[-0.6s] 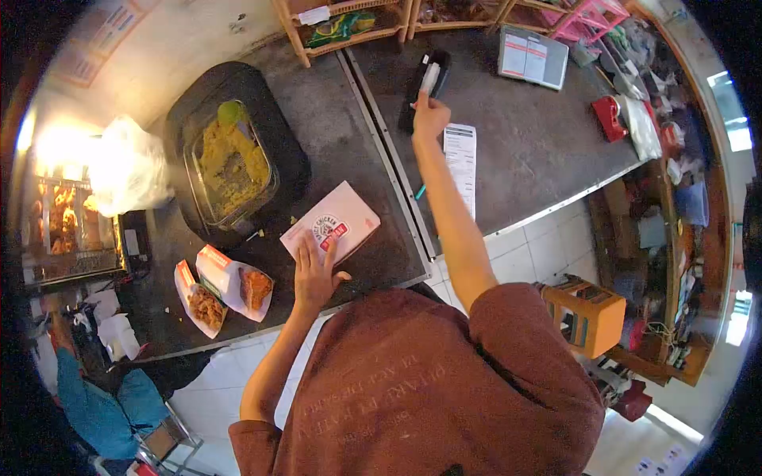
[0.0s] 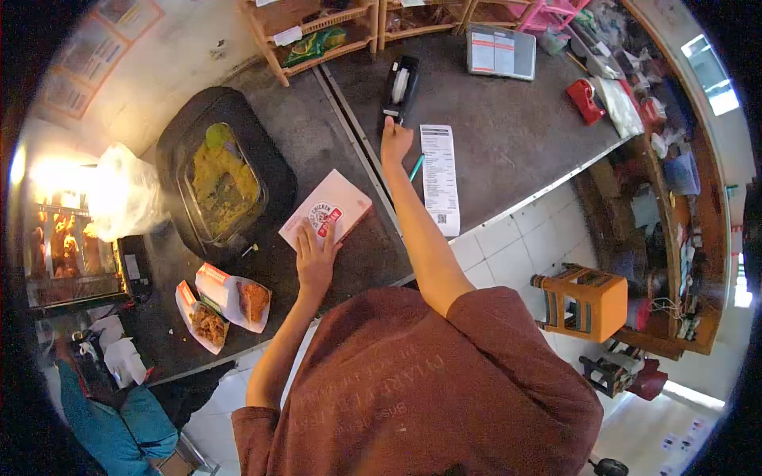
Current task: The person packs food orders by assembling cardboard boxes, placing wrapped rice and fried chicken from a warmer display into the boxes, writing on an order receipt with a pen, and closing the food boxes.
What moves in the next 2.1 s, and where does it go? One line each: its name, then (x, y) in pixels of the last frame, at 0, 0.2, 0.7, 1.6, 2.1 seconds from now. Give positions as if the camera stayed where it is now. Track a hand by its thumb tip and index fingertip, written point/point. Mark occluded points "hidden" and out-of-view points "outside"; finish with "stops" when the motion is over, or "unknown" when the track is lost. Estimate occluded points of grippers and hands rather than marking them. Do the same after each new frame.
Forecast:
pink closed food box with logo: (326, 213) (326, 212) (318, 215) (299, 232) (299, 232)
clamshell box with a large fried chicken piece: (235, 297) (235, 297) (235, 297) (250, 305) (248, 321)
left hand: (338, 244)/(330, 219) (337, 243)/(329, 219) (338, 244)/(332, 219) (253, 331)/(252, 327) (228, 333)/(218, 319)
right hand: (385, 115)/(386, 133) (380, 133)/(388, 151) (349, 229)/(357, 243) (268, 295)/(272, 279) (242, 294)/(223, 290)

